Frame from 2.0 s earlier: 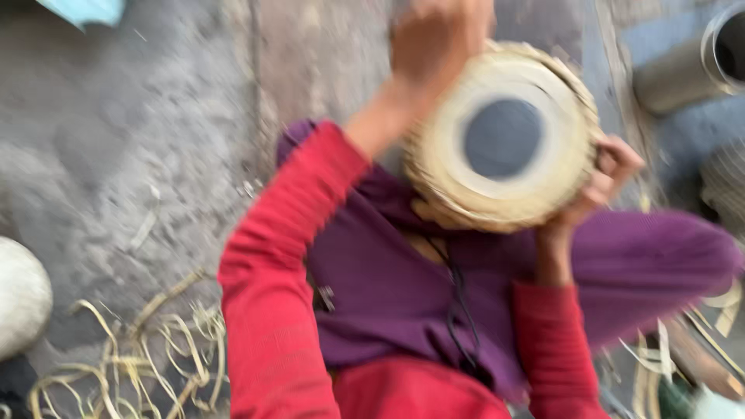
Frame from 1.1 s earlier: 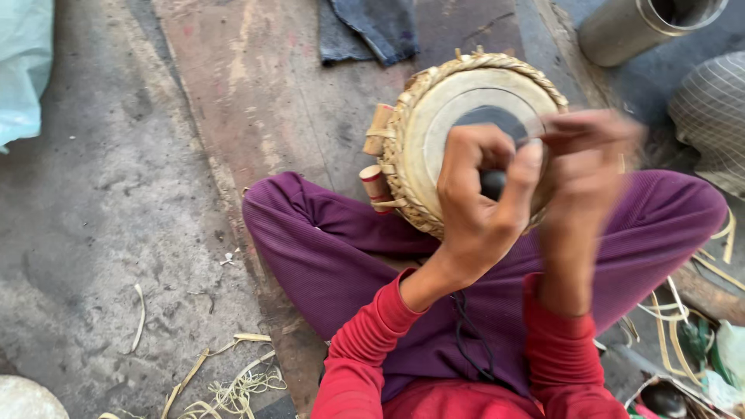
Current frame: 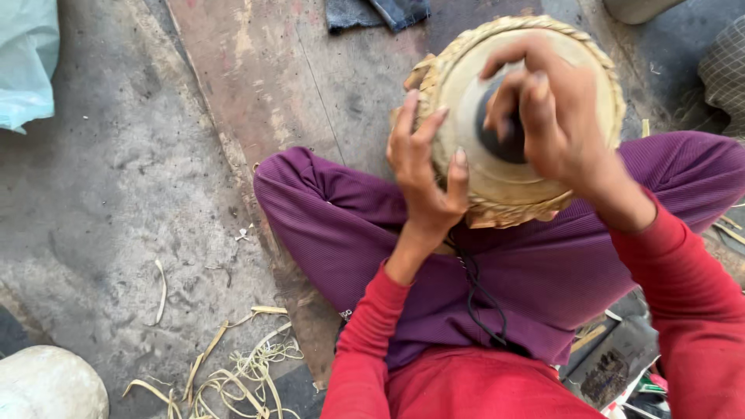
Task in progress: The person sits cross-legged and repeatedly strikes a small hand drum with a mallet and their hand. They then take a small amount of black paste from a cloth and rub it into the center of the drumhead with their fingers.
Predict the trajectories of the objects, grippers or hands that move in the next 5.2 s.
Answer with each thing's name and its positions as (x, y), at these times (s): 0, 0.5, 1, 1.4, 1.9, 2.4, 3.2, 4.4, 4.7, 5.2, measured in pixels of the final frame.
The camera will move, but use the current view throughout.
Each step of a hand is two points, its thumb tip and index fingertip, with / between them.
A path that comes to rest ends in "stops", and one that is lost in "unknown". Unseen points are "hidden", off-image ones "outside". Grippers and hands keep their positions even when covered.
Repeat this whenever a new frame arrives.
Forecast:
small hand drum with braided rim: (518, 121) (553, 105) (514, 116) (497, 133) (481, 128) (476, 126) (473, 124) (500, 114) (511, 102) (534, 66)
smooth black stone: (508, 128) (564, 127) (601, 127) (623, 127) (605, 120) (597, 122) (593, 119) (523, 160) hidden hidden
left hand: (458, 170)/(430, 129) (482, 140)/(493, 99) (452, 161)/(456, 115) (483, 215)/(431, 170) (499, 232)/(456, 197) (504, 204)/(481, 173) (457, 148)/(474, 107) (435, 151)/(414, 107) (455, 132)/(428, 92) (486, 112)/(461, 72)
right hand: (538, 99)/(502, 90) (520, 136)/(517, 83) unknown

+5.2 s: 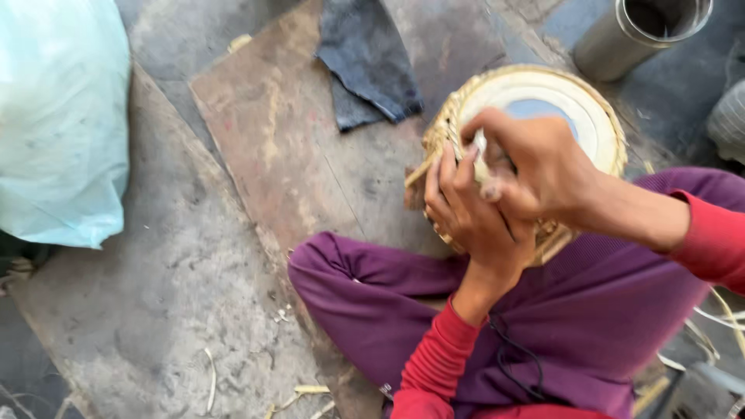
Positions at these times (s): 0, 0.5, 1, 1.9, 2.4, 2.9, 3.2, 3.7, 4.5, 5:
small hand drum with braided rim: (524, 154) (517, 161) (521, 156) (518, 155) (498, 189) (497, 202) (496, 198) (487, 195) (474, 184) (468, 189)
smooth black stone: hidden hidden hidden hidden hidden (600, 141) (581, 134) (574, 136) (564, 137) (559, 135)
left hand: (489, 195)/(461, 164) (487, 197)/(462, 165) (508, 210)/(460, 152) (496, 207)/(453, 168) (453, 243)/(429, 203) (443, 265)/(433, 242) (469, 264)/(455, 241) (471, 259)/(478, 230) (570, 274)/(521, 189) (571, 300)/(512, 218)
right hand: (500, 135)/(492, 101) (503, 128)/(496, 123) (535, 105)/(554, 68) (509, 184)/(514, 143) (524, 130)/(549, 99) (693, 113)/(640, 116) (665, 94)/(605, 101) (658, 98)/(597, 104) (646, 93)/(588, 103) (638, 89)/(581, 98)

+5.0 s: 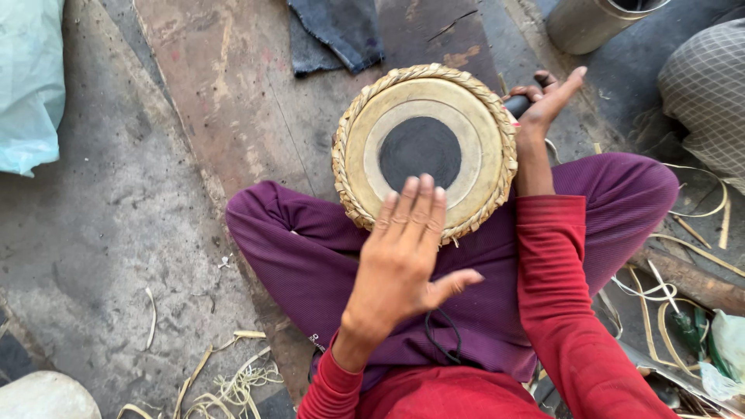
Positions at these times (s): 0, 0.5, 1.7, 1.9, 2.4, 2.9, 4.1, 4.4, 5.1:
small hand drum with braided rim: (423, 154) (421, 144) (427, 139) (427, 140) (429, 131) (435, 119) (446, 105) (444, 108) (416, 143)
smooth black stone: (516, 106) (514, 103) (515, 100) (529, 105) (455, 136) hidden hidden (460, 103) (454, 111)
left hand: (480, 263)/(436, 179) (499, 237)/(468, 153) (456, 205)/(399, 149) (448, 247)/(435, 194) (385, 164)/(356, 126) (410, 143)/(402, 106) (395, 145)/(378, 100) (384, 156)/(365, 117) (394, 200)/(328, 170)
right hand: (596, 64)/(543, 70) (593, 55)/(536, 66) (599, 53)/(533, 59) (639, 79)/(579, 63) (446, 76)/(427, 67) (446, 61)/(442, 43) (479, 45)/(497, 41) (447, 56)/(468, 53) (517, 87)/(453, 83)

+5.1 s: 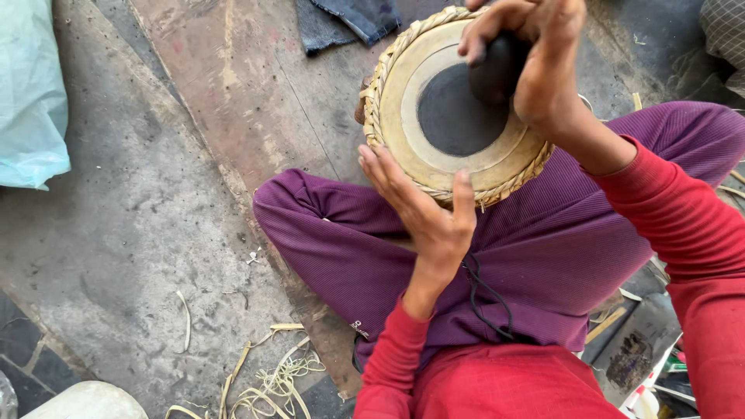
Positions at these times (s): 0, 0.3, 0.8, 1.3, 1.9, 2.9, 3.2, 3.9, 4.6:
small hand drum with braided rim: (462, 107) (457, 116) (480, 110) (471, 98) (474, 101) (485, 99) (485, 109) (496, 93) (510, 79)
left hand: (440, 172)/(366, 147) (403, 168)/(384, 111) (443, 167)/(408, 133) (449, 160)/(410, 125) (443, 164)/(399, 132) (411, 111)/(401, 29) (403, 99)/(420, 17) (447, 127)/(407, 87) (463, 114)/(448, 72)
right hand: (579, 30)/(492, 38) (451, 200)/(434, 133) (472, 96)/(488, 37) (456, 138)/(456, 90) (477, 74)/(485, 31) (475, 171)/(462, 147) (466, 158)/(452, 137) (521, 28)/(512, 15) (531, 60)/(544, 37)

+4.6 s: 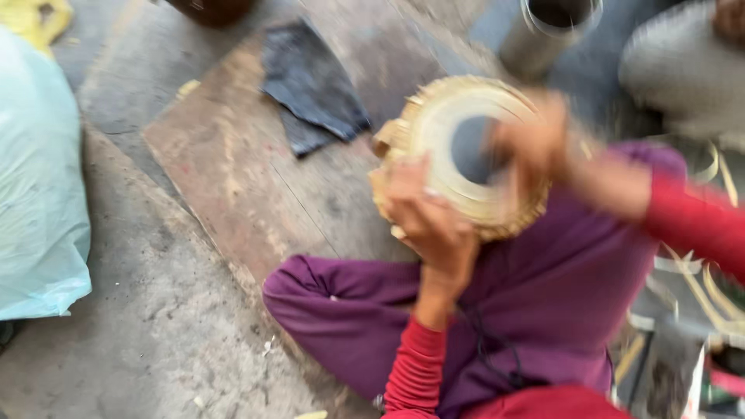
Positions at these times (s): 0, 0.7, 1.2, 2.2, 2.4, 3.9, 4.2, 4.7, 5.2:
small hand drum with braided rim: (468, 156) (444, 172) (450, 174) (444, 216) (406, 214) (393, 205) (394, 209) (393, 222) (443, 207)
smooth black stone: hidden (486, 160) (432, 214) hidden hidden hidden hidden hidden hidden
left hand: (437, 188)/(417, 160) (376, 202)/(381, 179) (449, 213)/(402, 193) (418, 184)/(417, 198) (376, 140)/(374, 155) (352, 112)/(352, 128) (335, 126)/(337, 141) (379, 176)/(378, 193) (419, 179)/(406, 222)
right hand: (485, 133)/(491, 114) (530, 138)/(467, 121) (549, 113)/(494, 82) (525, 234)/(503, 165) (463, 217)/(453, 163) (467, 201)/(465, 154) (471, 202)/(468, 156) (473, 225)/(471, 174) (548, 240)/(563, 171)

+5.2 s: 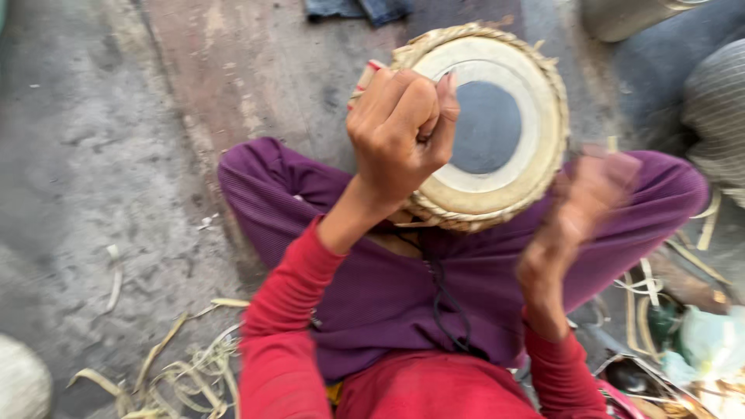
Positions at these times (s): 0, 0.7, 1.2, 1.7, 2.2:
small hand drum with braided rim: (471, 128) (471, 128) (421, 126) (384, 115) (357, 122)
left hand: (451, 90)/(415, 136) (431, 96)/(401, 141) (485, 160)/(472, 175) (349, 64)/(345, 88) (382, 117)/(372, 141)
right hand: (543, 215)/(591, 152) (469, 261)/(492, 185) (548, 163)/(528, 113) (493, 131)/(478, 98) (482, 124)/(467, 94)

